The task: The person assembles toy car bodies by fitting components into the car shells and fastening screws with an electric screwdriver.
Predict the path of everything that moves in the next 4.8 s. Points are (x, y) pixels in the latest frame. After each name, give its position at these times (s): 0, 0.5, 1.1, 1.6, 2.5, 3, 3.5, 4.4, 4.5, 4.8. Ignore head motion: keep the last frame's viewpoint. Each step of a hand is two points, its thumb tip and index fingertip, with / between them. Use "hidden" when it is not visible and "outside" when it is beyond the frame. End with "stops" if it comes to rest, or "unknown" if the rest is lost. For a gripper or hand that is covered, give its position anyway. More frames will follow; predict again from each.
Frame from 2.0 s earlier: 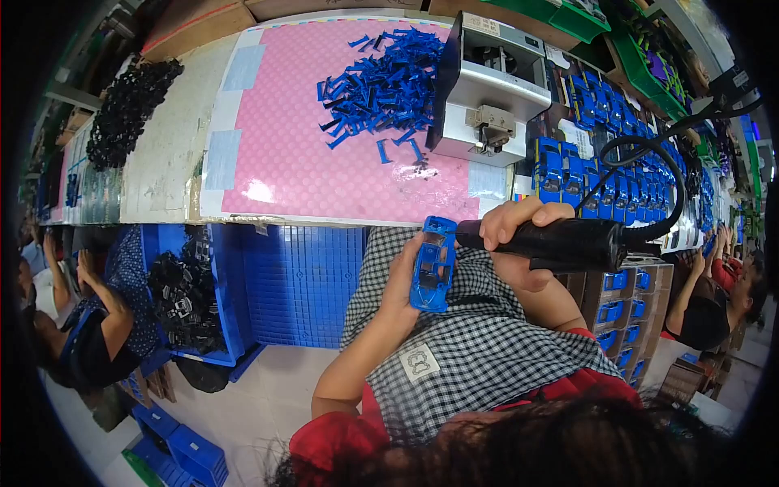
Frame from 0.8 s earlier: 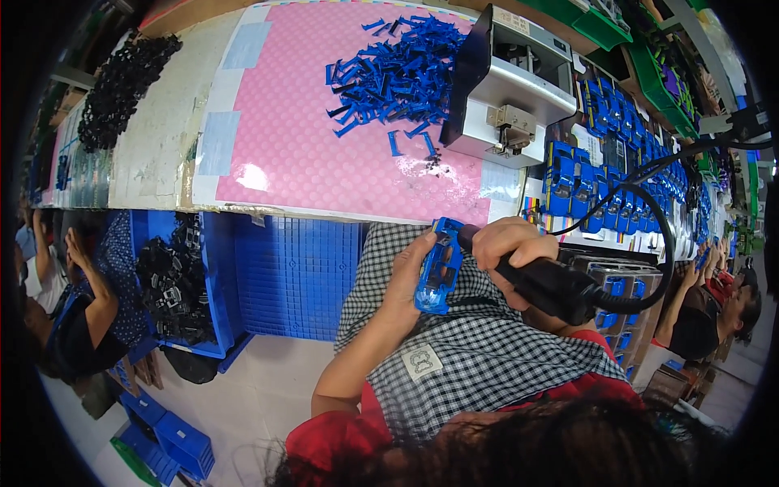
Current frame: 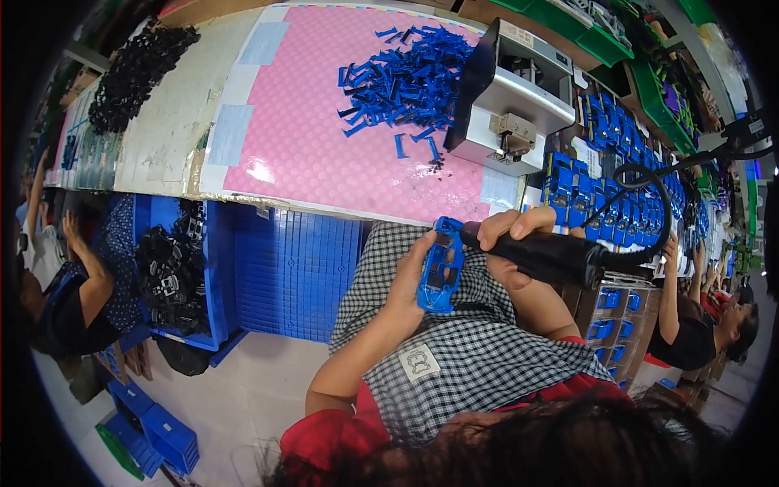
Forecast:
black electric screwdriver: (536, 253) (512, 290) (553, 240) (532, 225) (536, 239) (536, 240) (517, 227) (480, 271) (469, 272) (536, 188)
right hand: (528, 291)/(519, 227) (496, 332)/(543, 279) (558, 289)/(559, 204) (535, 278)/(529, 190) (527, 279)/(529, 203) (531, 285)/(532, 207) (508, 263)/(502, 198) (495, 319)/(469, 260) (478, 326)/(466, 256) (565, 209)/(544, 145)

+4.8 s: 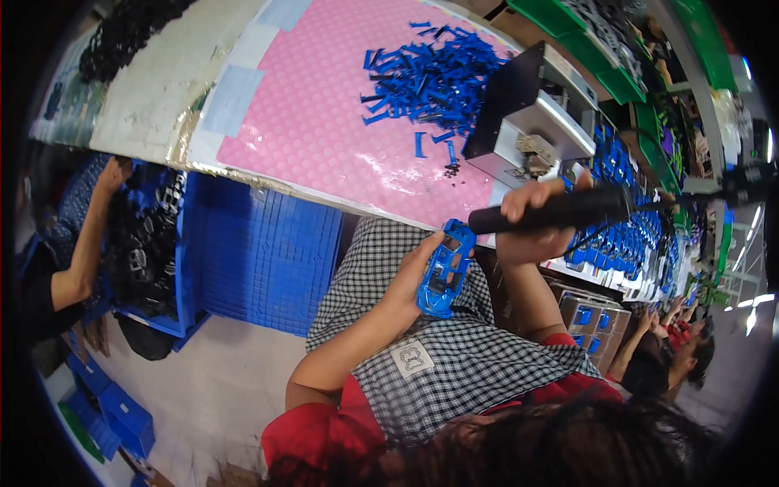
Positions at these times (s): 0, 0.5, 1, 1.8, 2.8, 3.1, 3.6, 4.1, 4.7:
blue toy car shell: (446, 269) (441, 287) (459, 268) (452, 280) (460, 310) (456, 297) (454, 303) (450, 294) (450, 286)
black electric screwdriver: (551, 211) (554, 251) (504, 252) (498, 273) (512, 306) (506, 288) (505, 293) (501, 284) (497, 277)
left hand: (436, 233)/(455, 241) (445, 257)/(450, 245) (452, 276)/(464, 242) (444, 283)/(442, 257) (440, 321)/(449, 291) (446, 311)/(437, 277) (443, 315)/(439, 285) (444, 307)/(434, 275) (445, 301)/(429, 268)
right hand: (575, 234)/(564, 174) (544, 257)/(554, 217) (480, 271)/(493, 236) (467, 308)/(491, 256) (467, 326)/(499, 294) (472, 320)/(488, 278) (469, 323)/(486, 283) (466, 316)/(482, 267) (462, 306)/(479, 278)

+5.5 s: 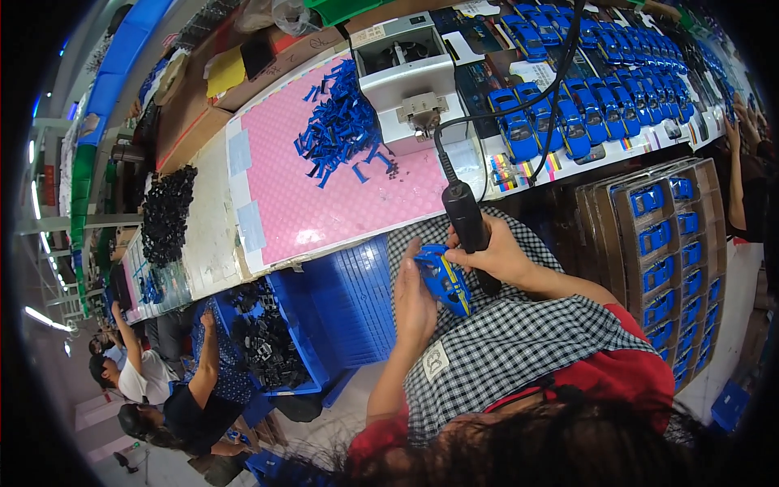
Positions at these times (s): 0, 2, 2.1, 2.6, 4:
blue toy car shell: (444, 279) (450, 299) (450, 300) (455, 274) (452, 254)
black electric screwdriver: (469, 231) (508, 267) (507, 270) (480, 220) (474, 191)
left hand: (406, 261)/(417, 244) (463, 313)/(437, 284) (461, 314)/(436, 286) (431, 266)/(439, 244) (428, 227)/(446, 227)
right hand: (449, 260)/(451, 235) (470, 308)/(470, 274) (469, 310)/(472, 279) (455, 261)/(460, 227) (477, 241)/(466, 172)

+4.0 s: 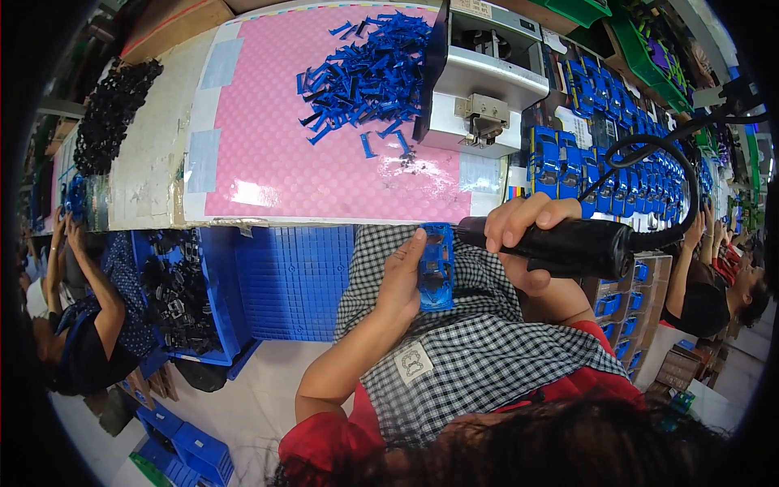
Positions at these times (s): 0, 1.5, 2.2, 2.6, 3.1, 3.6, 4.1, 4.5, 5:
black electric screwdriver: (550, 243) (542, 239) (537, 248) (526, 273) (538, 238) (530, 225) (517, 225) (522, 233) (523, 239)
left hand: (420, 231)/(437, 236) (425, 222)/(446, 231) (426, 224)/(446, 231) (428, 224)/(449, 231) (428, 221)/(446, 229) stops
right hand: (538, 294)/(544, 218) (526, 288)/(533, 213) (522, 301)/(535, 227) (496, 311)/(520, 255) (531, 291)/(533, 214) (513, 282)/(512, 200) (504, 278)/(504, 202) (499, 288)/(508, 211) (506, 292)/(512, 216)

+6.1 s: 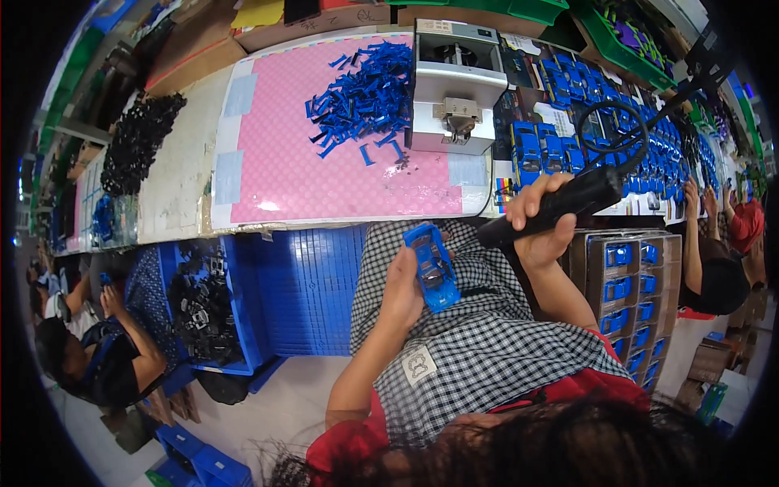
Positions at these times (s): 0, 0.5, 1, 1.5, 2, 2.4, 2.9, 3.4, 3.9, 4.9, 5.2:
blue toy car shell: (432, 268) (417, 258) (396, 256) (256, 178) (183, 183) (179, 176) stops
black electric screwdriver: (554, 207) (503, 224) (493, 231) (532, 218) (530, 203) (551, 225) (575, 246) (557, 255) (518, 214) (520, 237) (523, 238)
blue toy car shell: (527, 150) (527, 150) (527, 150) (527, 150) (527, 150) (527, 150) (513, 153) (452, 207) (357, 188) stops
left hand: (417, 246)/(433, 233) (430, 271)/(411, 239) (420, 272)/(384, 236) (283, 183)/(260, 157) (201, 167)/(183, 155) (390, 175)/(401, 149) (516, 189)/(527, 131) (457, 246)/(458, 175) (375, 223)/(349, 158) (327, 155)/(330, 147) (333, 154)/(337, 149)
right hand: (574, 222)/(551, 184) (482, 241)/(483, 219) (468, 251)/(474, 232) (514, 232)/(523, 196) (517, 220)/(522, 181) (524, 240)/(543, 204) (553, 247)/(567, 228) (525, 264)/(546, 235) (482, 230)/(503, 191) (480, 263)/(507, 212) (484, 262)/(509, 213)

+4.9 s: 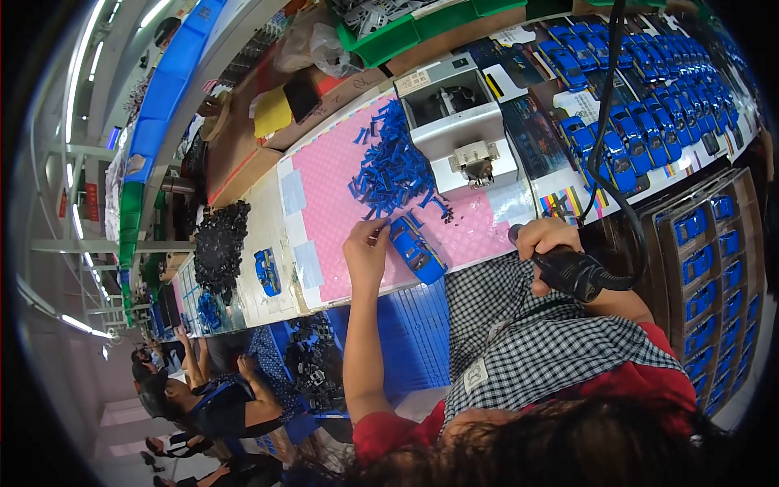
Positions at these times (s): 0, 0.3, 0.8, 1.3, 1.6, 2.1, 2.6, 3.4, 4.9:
black electric screwdriver: (560, 265) (563, 266) (562, 268) (564, 267) (564, 267) (532, 226) (497, 205) (582, 280) (589, 308)
left hand: (381, 227)/(382, 219) (385, 226)/(387, 219) (387, 227)/(387, 221) (388, 229)/(386, 221) (388, 229)/(389, 220) (391, 225)/(391, 219) (391, 234)/(384, 224) (488, 289)/(485, 279) (489, 300)/(495, 293)
right hand: (528, 300)/(540, 247) (530, 299)/(542, 247) (530, 296)/(544, 250) (535, 302)/(546, 251) (536, 302)/(547, 251) (514, 258)/(516, 211) (481, 229)/(485, 188) (628, 329)/(600, 260) (614, 363)/(597, 296)

